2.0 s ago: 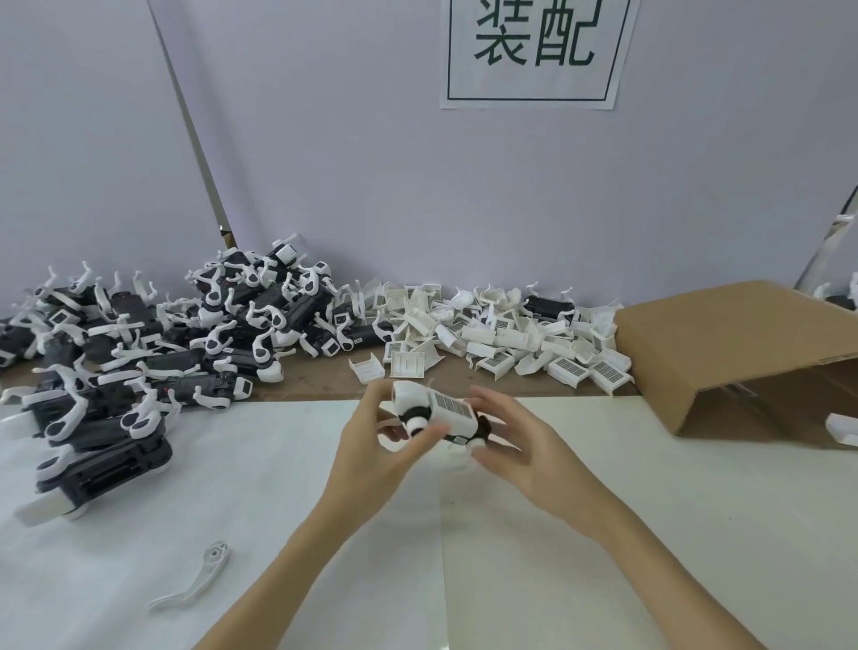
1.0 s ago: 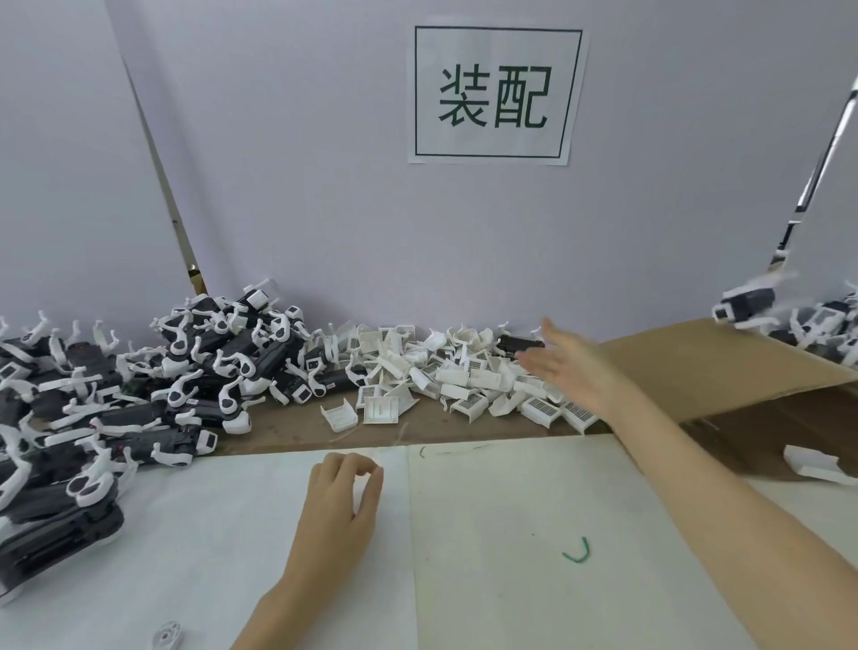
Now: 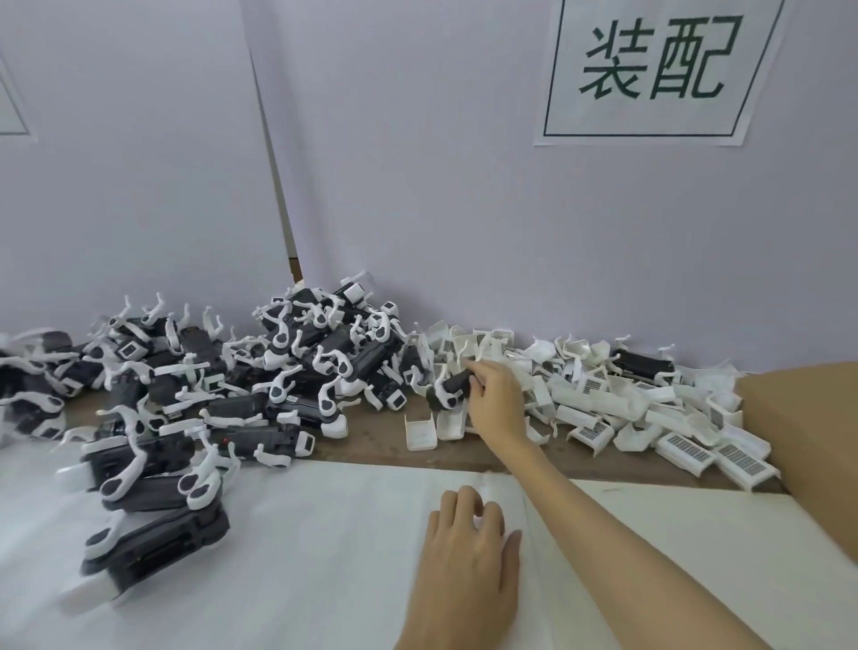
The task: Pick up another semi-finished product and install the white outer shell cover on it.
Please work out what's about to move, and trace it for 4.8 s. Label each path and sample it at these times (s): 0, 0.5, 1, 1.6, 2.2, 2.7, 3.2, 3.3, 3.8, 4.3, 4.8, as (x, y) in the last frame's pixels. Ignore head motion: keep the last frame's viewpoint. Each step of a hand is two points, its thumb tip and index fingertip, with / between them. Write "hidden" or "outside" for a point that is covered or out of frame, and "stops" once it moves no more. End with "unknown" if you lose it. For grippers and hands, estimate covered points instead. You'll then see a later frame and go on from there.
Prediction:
black and white robot dog toy: (454, 385) outside outside outside outside (751, 622) outside outside outside outside outside
left hand: (522, 549)/(502, 553) (602, 565)/(526, 480) (568, 520)/(513, 465) (519, 552)/(580, 519) (551, 523)/(561, 500) (537, 537)/(555, 497) (644, 625)/(611, 503) outside/(615, 506) (562, 519)/(589, 527) (550, 508)/(553, 525) (559, 599)/(549, 495)
right hand: (478, 378)/(467, 359) (615, 531)/(592, 489) (641, 528)/(593, 527) (663, 501)/(586, 524) (630, 550)/(621, 493) (639, 533)/(606, 497) (608, 562)/(600, 516) (617, 564)/(606, 511) (621, 553)/(616, 490) (656, 526)/(616, 579) (619, 604)/(618, 507)

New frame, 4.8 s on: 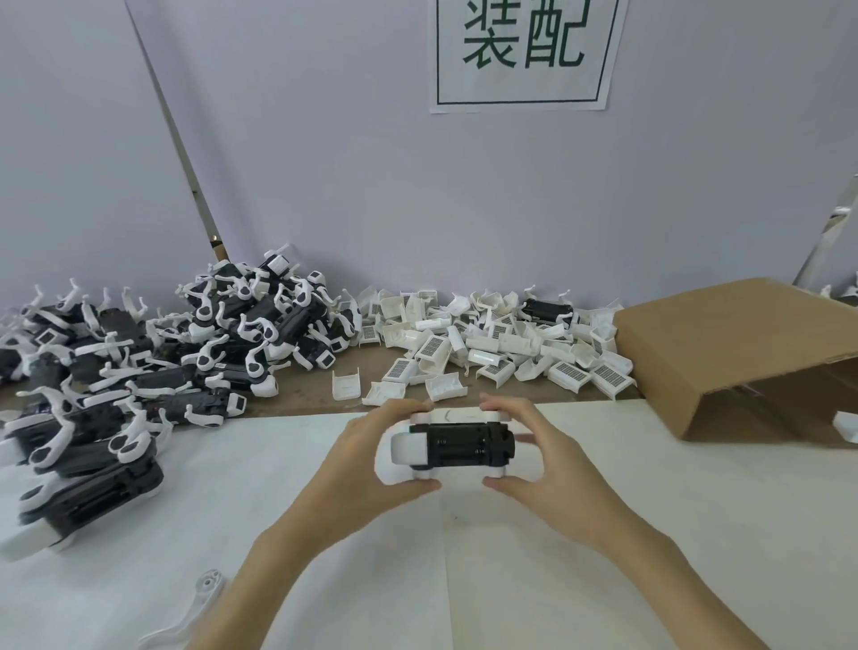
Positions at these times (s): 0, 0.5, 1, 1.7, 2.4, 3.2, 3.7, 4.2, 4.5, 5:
black and white robot dog toy: (456, 445) (450, 435) (461, 430) (416, 428) (433, 437) (440, 445) (436, 451) (439, 445) (436, 435) (431, 429)
white shell cover with grille: (445, 387) (445, 387) (445, 387) (452, 392) (474, 400) (454, 441) (454, 460) (448, 455) (447, 446) (444, 438)
left hand: (437, 482)/(430, 408) (455, 451)/(425, 409) (417, 411)/(431, 424) (411, 432)/(394, 424) (426, 455)/(413, 419) (431, 468)/(417, 390) (447, 431)/(431, 409) (433, 436)/(426, 394) (435, 449)/(419, 390) (433, 434)/(416, 381)
right hand: (485, 481)/(481, 409) (478, 474)/(468, 412) (488, 446)/(469, 419) (462, 402)/(464, 401) (465, 417)/(472, 396) (446, 462)/(448, 415) (425, 480)/(454, 452) (442, 457)/(435, 433) (439, 459)/(442, 421) (441, 445)/(442, 412)

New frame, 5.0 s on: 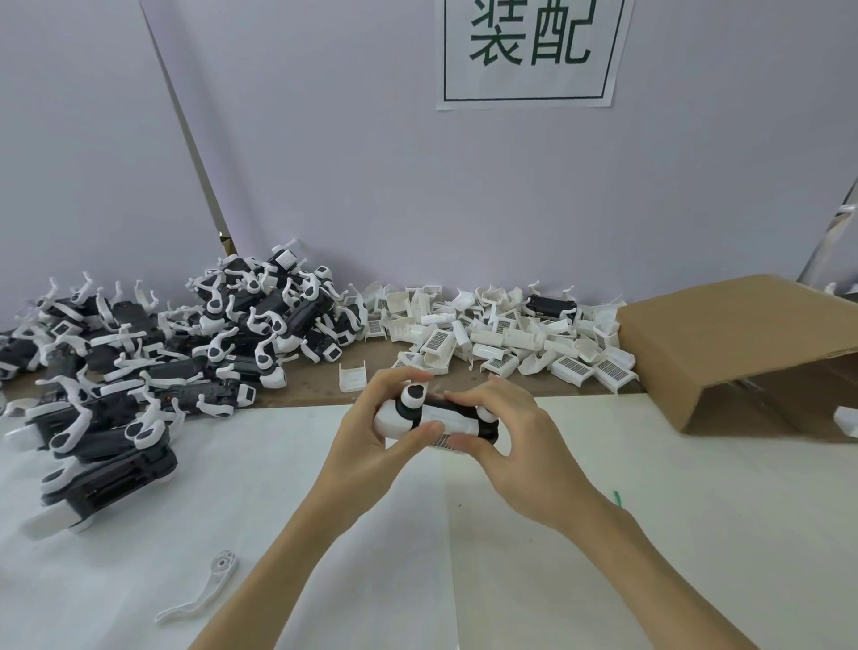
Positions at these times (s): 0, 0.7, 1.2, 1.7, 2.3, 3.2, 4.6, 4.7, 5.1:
black and white robot dog toy: (437, 418) (462, 441) (446, 438) (457, 439) (440, 434) (445, 418) hidden hidden hidden
white shell cover with grille: (449, 426) (465, 429) (453, 428) (461, 430) (452, 443) (459, 410) hidden hidden hidden
left hand: (439, 422)/(423, 371) (457, 442)/(457, 413) (450, 450)/(450, 418) (453, 450)/(453, 413) (438, 434)/(433, 396) (471, 428)/(445, 409) (385, 412)/(382, 397) (360, 403)/(346, 381) (280, 387)/(285, 362)
right hand: (446, 434)/(448, 402) (478, 410)/(458, 436) (446, 448)/(446, 417) (449, 456)/(446, 405) (455, 440)/(450, 421) (461, 444)/(443, 402) (571, 343)/(532, 357) (549, 375)/(510, 386) (531, 386)/(499, 398)

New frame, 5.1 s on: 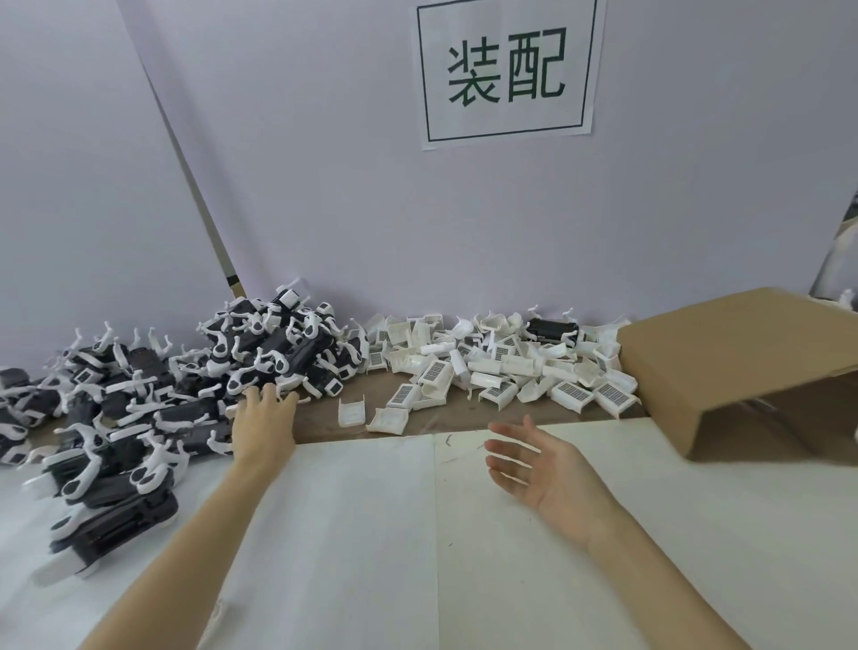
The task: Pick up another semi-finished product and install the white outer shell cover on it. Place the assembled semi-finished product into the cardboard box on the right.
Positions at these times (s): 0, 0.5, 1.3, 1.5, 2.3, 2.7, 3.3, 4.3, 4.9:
black and white robot dog toy: (255, 401) (389, 423) (435, 460) (444, 468) (450, 451) (432, 466) (437, 477) (443, 475) (425, 461)
left hand: (280, 425)/(284, 400) (421, 430)/(415, 404) (426, 440)/(422, 424) (448, 476)/(442, 443) (423, 506)/(447, 440) (430, 445)/(438, 435) (459, 462)/(457, 430) (440, 494)/(460, 462) (427, 454)/(431, 435)
right hand: (519, 417)/(489, 430) (504, 428)/(486, 432) (476, 439)/(466, 437) (480, 447)/(473, 415) (484, 448)/(474, 428) (467, 464)/(460, 422) (466, 485)/(436, 448) (486, 423)/(451, 472) (473, 456)/(466, 434)

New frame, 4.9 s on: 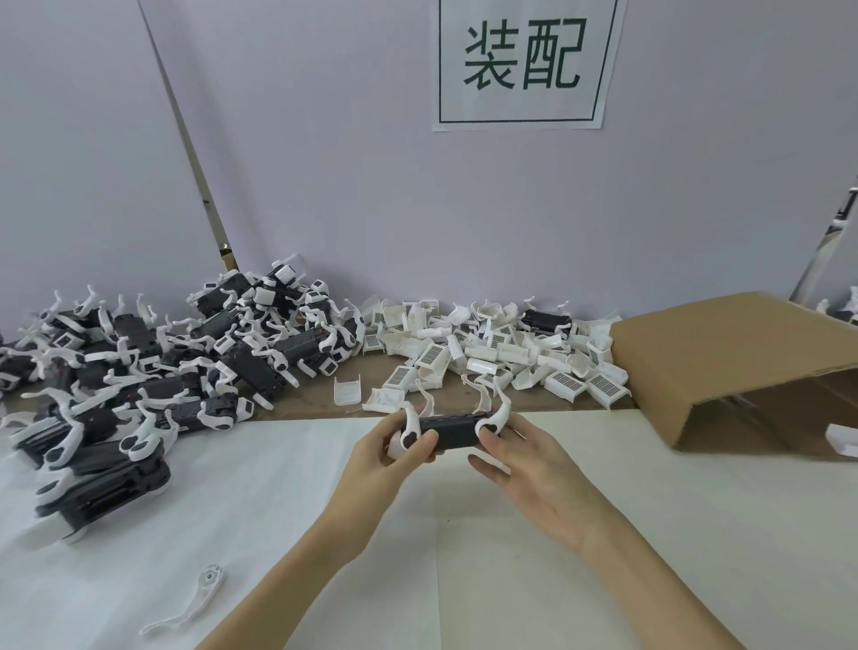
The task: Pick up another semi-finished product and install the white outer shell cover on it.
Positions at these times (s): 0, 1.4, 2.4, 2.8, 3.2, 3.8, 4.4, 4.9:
black and white robot dog toy: (452, 430) (451, 424) (456, 427) (454, 420) (446, 433) (440, 445) (425, 452) (439, 456)
white shell cover with grille: (493, 378) (493, 378) (493, 378) (493, 378) (493, 378) (493, 378) (496, 377) (522, 421)
left hand: (435, 431)/(437, 414) (441, 462)/(425, 395) (455, 433)/(434, 415) (404, 396)/(428, 414) (448, 456)/(426, 410) (441, 443)/(418, 410) (417, 437)/(405, 436) (433, 444)/(414, 441)
right hand: (478, 435)/(469, 414) (482, 453)/(484, 391) (494, 429)/(461, 439) (492, 420)/(466, 427) (483, 445)/(479, 399) (484, 436)/(467, 427) (513, 397)/(490, 375) (517, 420)/(525, 378)

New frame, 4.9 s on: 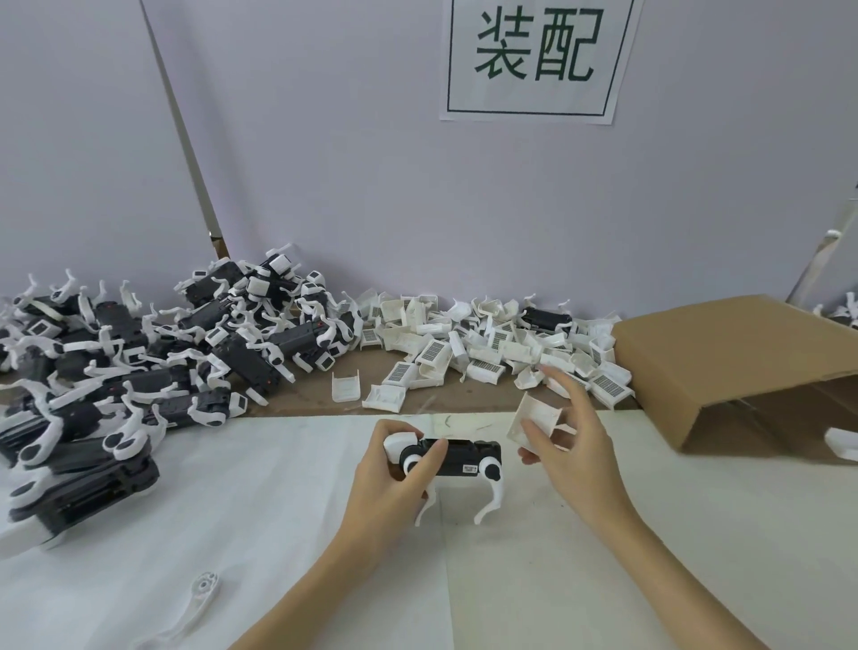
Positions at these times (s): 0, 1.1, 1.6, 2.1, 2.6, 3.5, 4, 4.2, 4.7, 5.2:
black and white robot dog toy: (448, 457) (448, 464) (456, 465) (460, 464) (457, 459) (450, 478) (448, 481) (448, 476) (437, 484) (433, 476)
white shell cover with grille: (535, 422) (460, 451) (464, 450) (465, 452) (467, 462) (471, 482) (469, 486) (470, 484) (460, 491) (458, 476)
left hand: (442, 444)/(421, 441) (439, 437)/(429, 439) (465, 472)/(453, 436) (463, 471)/(450, 432) (448, 438)/(441, 411) (464, 463)/(449, 446) (454, 459)/(443, 448) (453, 448)/(437, 450) (443, 442)/(427, 454) (434, 434)/(419, 449)
right hand: (527, 420)/(537, 378) (461, 486)/(444, 436) (468, 485)/(456, 429) (454, 490)/(455, 429) (458, 494)/(465, 426) (450, 492)/(444, 449) (443, 489)/(443, 457) (440, 494)/(437, 449) (434, 506)/(434, 461) (441, 491)/(432, 439)

